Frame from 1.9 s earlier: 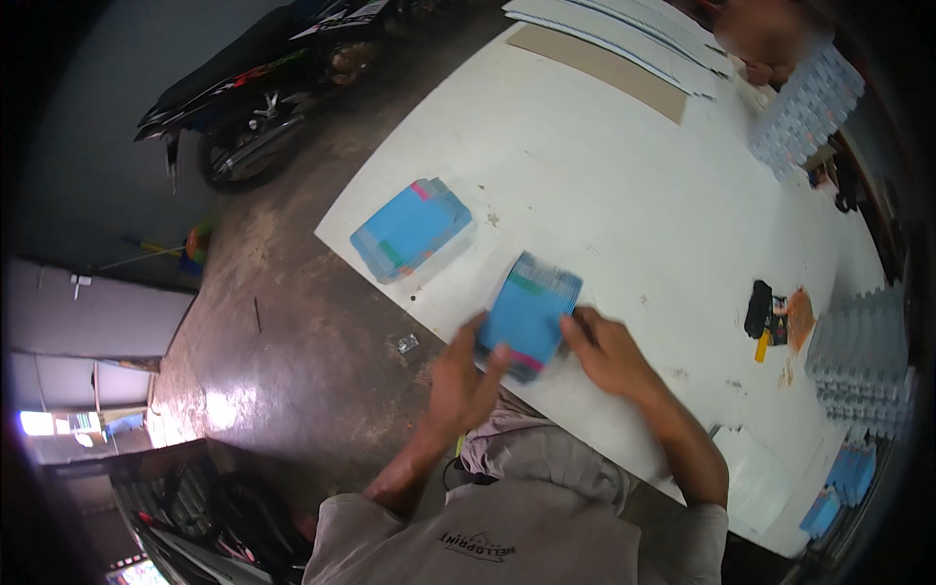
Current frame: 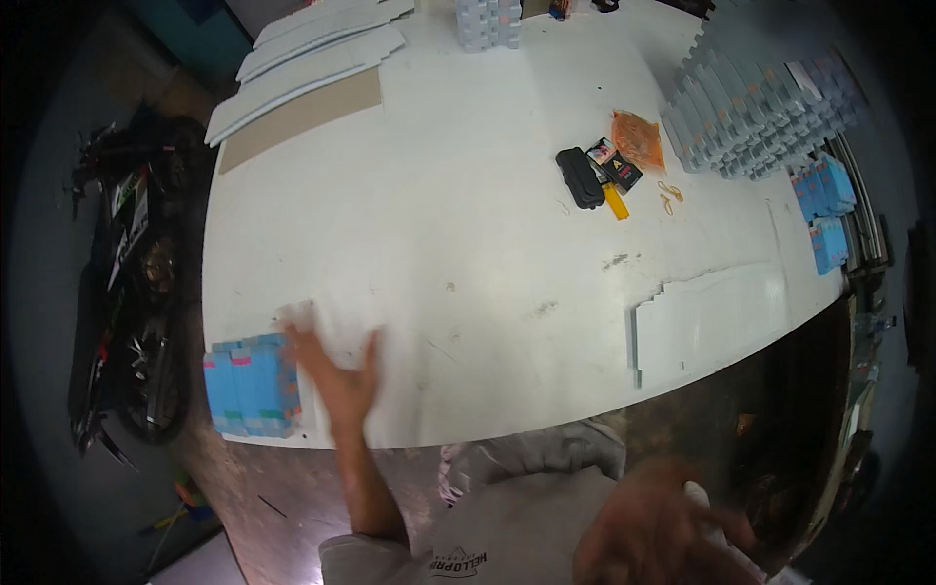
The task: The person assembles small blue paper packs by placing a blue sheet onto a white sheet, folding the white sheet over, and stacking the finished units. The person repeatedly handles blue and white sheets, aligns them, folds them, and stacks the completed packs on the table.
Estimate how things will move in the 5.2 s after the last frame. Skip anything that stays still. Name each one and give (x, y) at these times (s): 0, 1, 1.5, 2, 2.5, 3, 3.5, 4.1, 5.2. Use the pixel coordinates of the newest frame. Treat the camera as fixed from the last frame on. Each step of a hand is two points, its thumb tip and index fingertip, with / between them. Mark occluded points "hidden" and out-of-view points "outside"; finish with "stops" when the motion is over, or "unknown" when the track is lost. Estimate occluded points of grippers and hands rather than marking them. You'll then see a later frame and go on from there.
blue and white die-cut sheet: hidden hidden (671, 337) (608, 344) (530, 346) (531, 343) (524, 360) (521, 358) hidden
blue and white die-cut sheet: hidden hidden hidden hidden hidden hidden (662, 341) (608, 352) (522, 361)
left hand: (373, 340)/(304, 313) (501, 358)/(470, 314) (490, 351)/(464, 311) (502, 366)/(501, 335) (524, 378)/(559, 342) (532, 395)/(546, 333) (524, 410)/(548, 346) (538, 374)/(558, 336) (534, 392)/(556, 349)
right hand: (714, 514)/(748, 499) (611, 519)/(580, 500) (602, 419)/(606, 427) (594, 374)/(605, 352) (551, 367)/(556, 359) (546, 373)/(553, 349) (540, 389)/(535, 372) (599, 369)/(612, 343) (638, 346)/(648, 335)

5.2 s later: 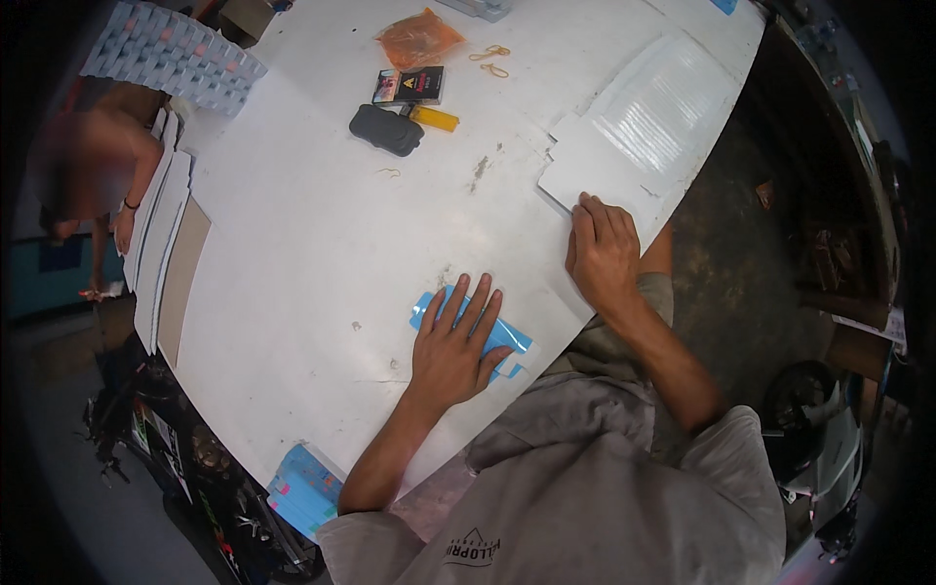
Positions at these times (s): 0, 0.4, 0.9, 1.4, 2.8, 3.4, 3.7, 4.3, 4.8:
blue and white die-cut sheet: (592, 183) (542, 266) (528, 263) (471, 322) (429, 371) stops
blue and white die-cut sheet: hidden hidden hidden hidden (580, 208) (485, 195) (419, 248) stops
blue and white die-cut sheet: hidden hidden hidden hidden hidden (559, 284) (555, 286) (538, 291) (530, 285)
left hand: (506, 347)/(496, 293) (501, 333)/(486, 281) (502, 332)/(485, 279) (490, 350)/(501, 292) (485, 345)/(504, 292) (485, 345)/(505, 291) (487, 349)/(503, 295) (501, 394)/(466, 326) (520, 389)/(484, 328)
right hand: (579, 225)/(579, 208) (537, 286)/(532, 261) (526, 297)/(526, 261) (511, 320)/(510, 311) (629, 204)/(634, 180) (547, 190)/(556, 148) (530, 311)/(525, 285) (520, 332)/(528, 293) (536, 333)/(531, 314)

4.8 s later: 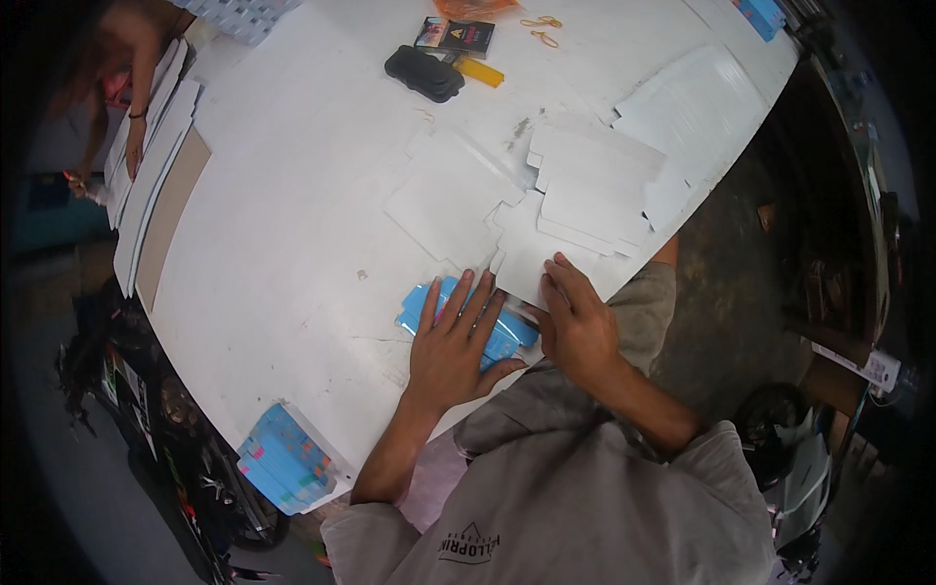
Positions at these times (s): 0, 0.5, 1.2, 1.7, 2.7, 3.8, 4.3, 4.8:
blue and white die-cut sheet: (450, 196) (450, 196) (450, 196) (450, 196) (411, 205) (420, 338) (474, 316) (447, 326)
blue and white die-cut sheet: (547, 257) (548, 260) (539, 258) (537, 263) (447, 347) hidden hidden hidden
blue and white die-cut sheet: hidden hidden hidden hidden (564, 252) (564, 252) (570, 248) (539, 263)
left hand: (525, 363)/(495, 294) (526, 359)/(508, 294) (537, 347)/(517, 296) (528, 337)/(515, 298) (479, 368)/(466, 322) (447, 366)/(441, 315) (543, 354)/(520, 286) (492, 336)/(489, 290)
right hand: (549, 306)/(548, 285) (551, 299)/(548, 285) (536, 306)/(533, 299) (547, 323)/(542, 309) (424, 271)/(405, 238) (453, 353)/(450, 325) (552, 284)/(551, 255) (523, 290)/(526, 254)

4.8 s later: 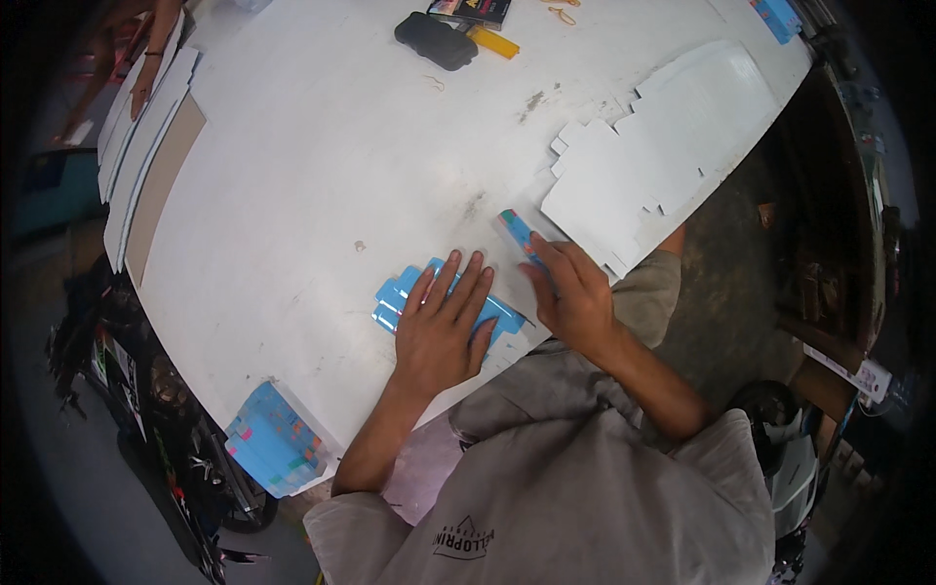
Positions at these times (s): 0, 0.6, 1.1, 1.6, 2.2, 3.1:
blue and white die-cut sheet: (546, 241) (463, 301) (452, 314) (452, 314) hidden hidden
blue and white die-cut sheet: hidden (555, 241) (548, 239) (524, 267) (452, 309) (459, 315)
blue and white die-cut sheet: hidden (613, 179) (613, 179) (613, 179) (613, 179) (558, 123)
right hand: (527, 269)/(532, 231) (529, 293)/(525, 258) (538, 275)/(539, 235) (532, 288)/(530, 238) (517, 308)/(508, 266) (572, 182)/(591, 124)

